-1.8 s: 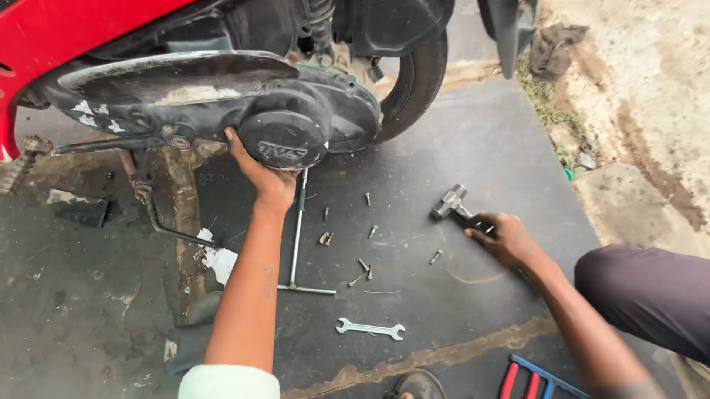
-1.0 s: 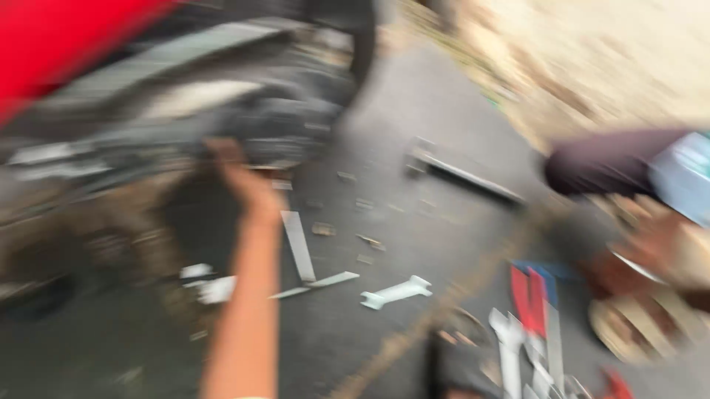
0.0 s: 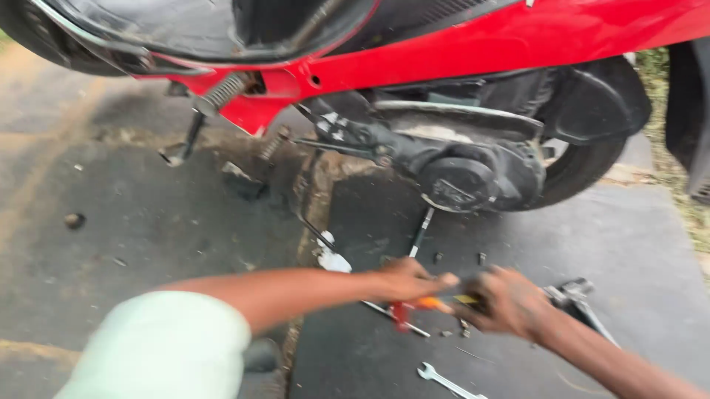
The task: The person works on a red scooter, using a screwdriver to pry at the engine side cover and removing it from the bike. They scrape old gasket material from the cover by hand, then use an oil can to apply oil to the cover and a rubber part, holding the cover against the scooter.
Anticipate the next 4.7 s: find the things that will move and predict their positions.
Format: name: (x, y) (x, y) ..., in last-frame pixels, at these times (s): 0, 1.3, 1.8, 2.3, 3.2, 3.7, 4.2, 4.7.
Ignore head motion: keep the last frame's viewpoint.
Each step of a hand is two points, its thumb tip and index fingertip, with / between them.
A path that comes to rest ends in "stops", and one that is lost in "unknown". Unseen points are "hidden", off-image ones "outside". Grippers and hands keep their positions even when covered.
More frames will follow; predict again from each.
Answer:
screwdriver with red T-handle and yellow shaft: (439, 305) (500, 290) (660, 253) (532, 253) (540, 275) (576, 267) (582, 265) (598, 220)
left hand: (453, 283)/(414, 303) (455, 290)/(472, 260) (372, 245)/(379, 224) (428, 305)/(436, 286) (488, 310)/(492, 286) (524, 299)/(513, 284) (560, 285)/(534, 286) (545, 235)/(530, 195)
right hand: (448, 315)/(466, 299) (503, 281)/(520, 273) (624, 255)/(640, 258) (594, 238)/(600, 193) (605, 256)/(618, 246) (624, 249)/(631, 235) (614, 243)/(612, 232) (584, 230)/(582, 212)

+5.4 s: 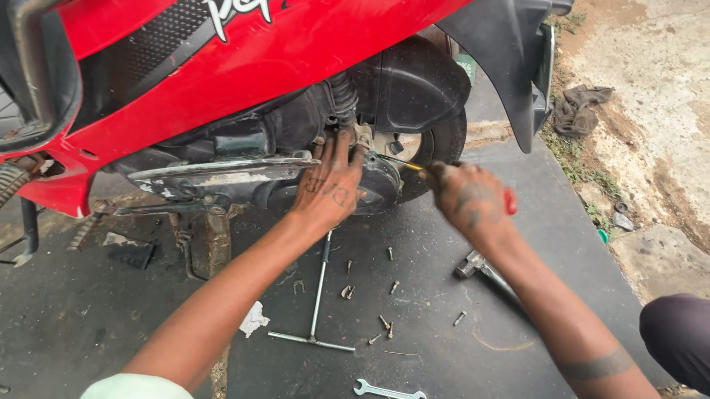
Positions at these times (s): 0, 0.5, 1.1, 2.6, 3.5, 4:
screwdriver with red T-handle and yellow shaft: (438, 175) (450, 148) (434, 137) hidden (431, 95) (432, 90)
left hand: (361, 192)/(356, 144) (371, 223)/(368, 189) (299, 185)/(259, 201) (481, 53)/(480, 52) (373, 160)/(338, 132) (331, 158)/(321, 168)
right hand: (422, 174)/(428, 172) (417, 155)/(422, 143) (416, 151)/(420, 151) (451, 119)/(462, 110) (431, 50)/(473, 67) (467, 34)/(477, 79)

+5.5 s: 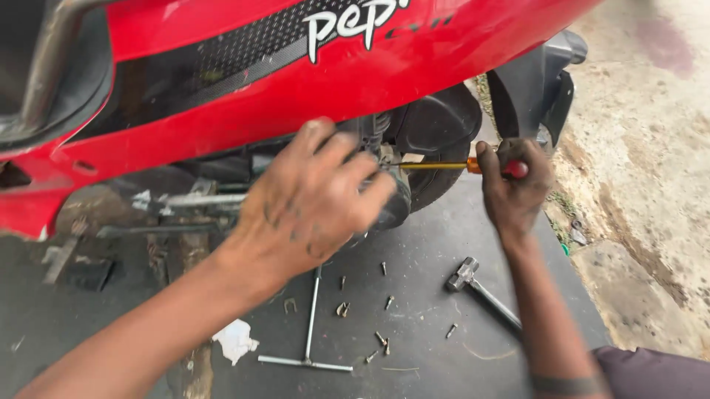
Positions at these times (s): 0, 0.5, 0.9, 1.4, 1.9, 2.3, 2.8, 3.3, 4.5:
screwdriver with red T-handle and yellow shaft: (457, 166) (440, 165) (491, 203) (486, 204) (484, 199) (481, 203) (469, 201) (465, 197) (466, 238)
left hand: (362, 192)/(367, 188) (380, 224)/(372, 164) (371, 202)/(379, 163) (368, 201)/(379, 162) (384, 194)/(379, 160) (395, 223)/(386, 176) (394, 225)/(383, 183) (388, 226)/(382, 181) (395, 226)/(388, 180)
right hand: (483, 145)/(503, 164) (448, 173)/(460, 155) (497, 208)/(508, 200) (493, 211)/(504, 202) (497, 218)/(495, 194) (496, 214)/(483, 194) (486, 210)/(477, 192) (482, 209)/(474, 191) (472, 256)/(475, 233)

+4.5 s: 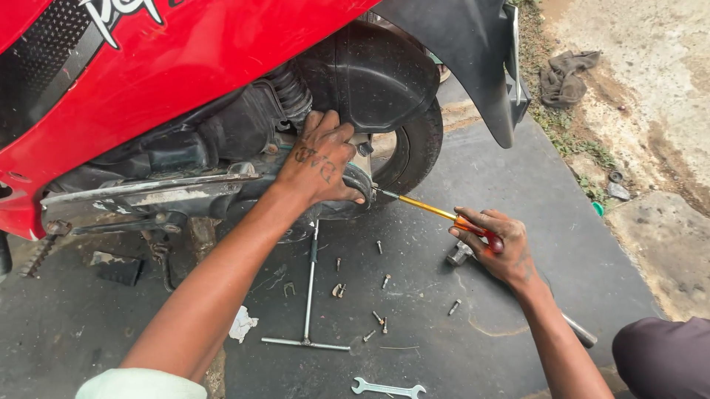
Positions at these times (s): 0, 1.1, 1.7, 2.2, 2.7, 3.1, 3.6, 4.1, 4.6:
screwdriver with red T-handle and yellow shaft: (446, 215) (449, 202) (449, 167) (452, 160) (452, 176) (452, 178) (450, 175) (451, 171) (456, 164)
dark grey engine side cover: (211, 202) (211, 202) (211, 202) (211, 202) (207, 212) (214, 216) (210, 211) stops
left hand: (355, 208)/(345, 160) (355, 210)/(342, 161) (358, 206)/(342, 162) (385, 216)/(359, 192) (259, 258)/(315, 210) (224, 250)/(251, 213) (218, 233)/(249, 203) (222, 228)/(254, 204) (224, 228)/(257, 205)
right hand: (453, 234)/(456, 209) (461, 222)/(461, 199) (469, 178)/(456, 159) (461, 177)/(461, 152) (457, 189)/(465, 169) (461, 193)/(467, 172) (456, 189)/(462, 168) (459, 187)/(465, 165) (463, 174)/(477, 163)

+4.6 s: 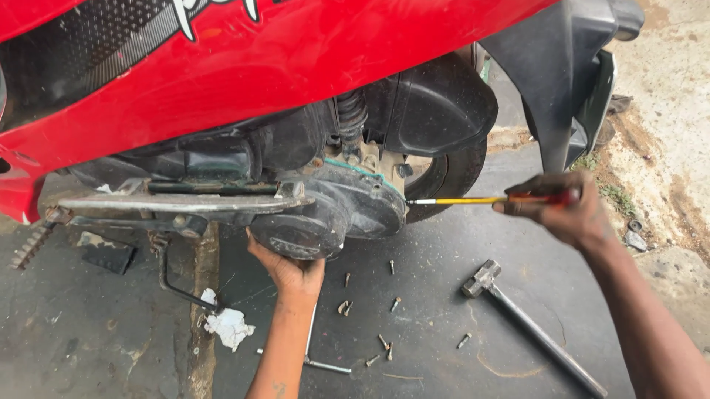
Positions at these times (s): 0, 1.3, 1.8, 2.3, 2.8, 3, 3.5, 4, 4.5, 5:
small sledge hammer with metal handle: (527, 326) (527, 326) (528, 323) (434, 365) (400, 341) (413, 334) (398, 370) (417, 340) (394, 343) (442, 351)
screwdriver with red T-handle and yellow shaft: (497, 199) (547, 290) stops
dark grey engine side cover: (238, 213) (229, 223) (236, 220) (241, 232) stops
left hand: (245, 233)/(278, 212) (348, 226)/(245, 211) (350, 234)/(247, 214) (324, 237)/(353, 213) (325, 250)/(355, 229) (319, 250)/(353, 232) (306, 247)/(346, 237) (307, 253)/(346, 241) (307, 254)/(344, 243) (314, 254)/(344, 244)
right hand: (501, 211)/(515, 200) (507, 332)/(507, 284) (493, 292)/(504, 276) (455, 287)/(428, 294) (423, 273)/(402, 273) (436, 271)/(415, 269) (405, 298)/(389, 306) (438, 285)/(423, 292) (425, 275)/(412, 287) (435, 309)/(441, 316)

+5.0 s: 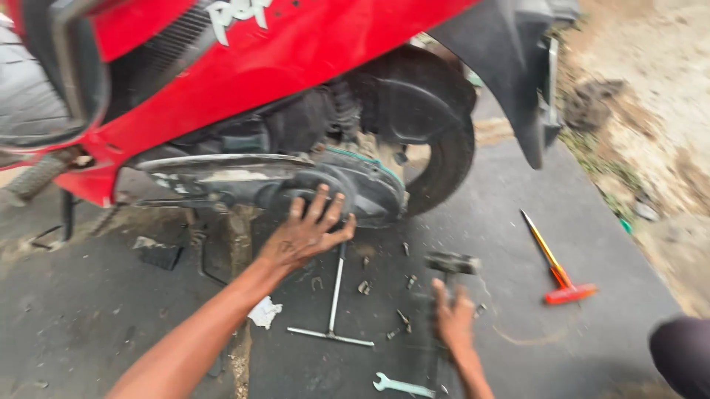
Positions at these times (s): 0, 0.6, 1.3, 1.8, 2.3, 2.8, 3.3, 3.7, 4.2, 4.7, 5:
small sledge hammer with metal handle: (446, 316) (531, 299) (376, 320) stops
dark grey engine side cover: (261, 190) (261, 190) (229, 190) (246, 187) (198, 186) (223, 187) (196, 190) (220, 181) (231, 181) (220, 176) (238, 178)
left hand: (323, 228)/(349, 216) (293, 238)/(326, 229) (184, 153)/(205, 159) (231, 157)/(266, 191) (238, 188)/(205, 153) (244, 192)/(234, 168) (191, 179)/(185, 147) (198, 171)/(184, 137) (191, 173)/(183, 136) (184, 172)/(171, 139) (197, 179)/(181, 150)
right hand: (440, 282)/(448, 291) (533, 281)/(532, 289) (387, 161)/(410, 192) (371, 160)/(381, 171) (338, 159)/(350, 159) (337, 158)/(374, 179) (378, 162)/(379, 164) (407, 164)/(404, 168) (418, 160)/(428, 173) (416, 168)/(426, 180) (438, 166)/(438, 165)

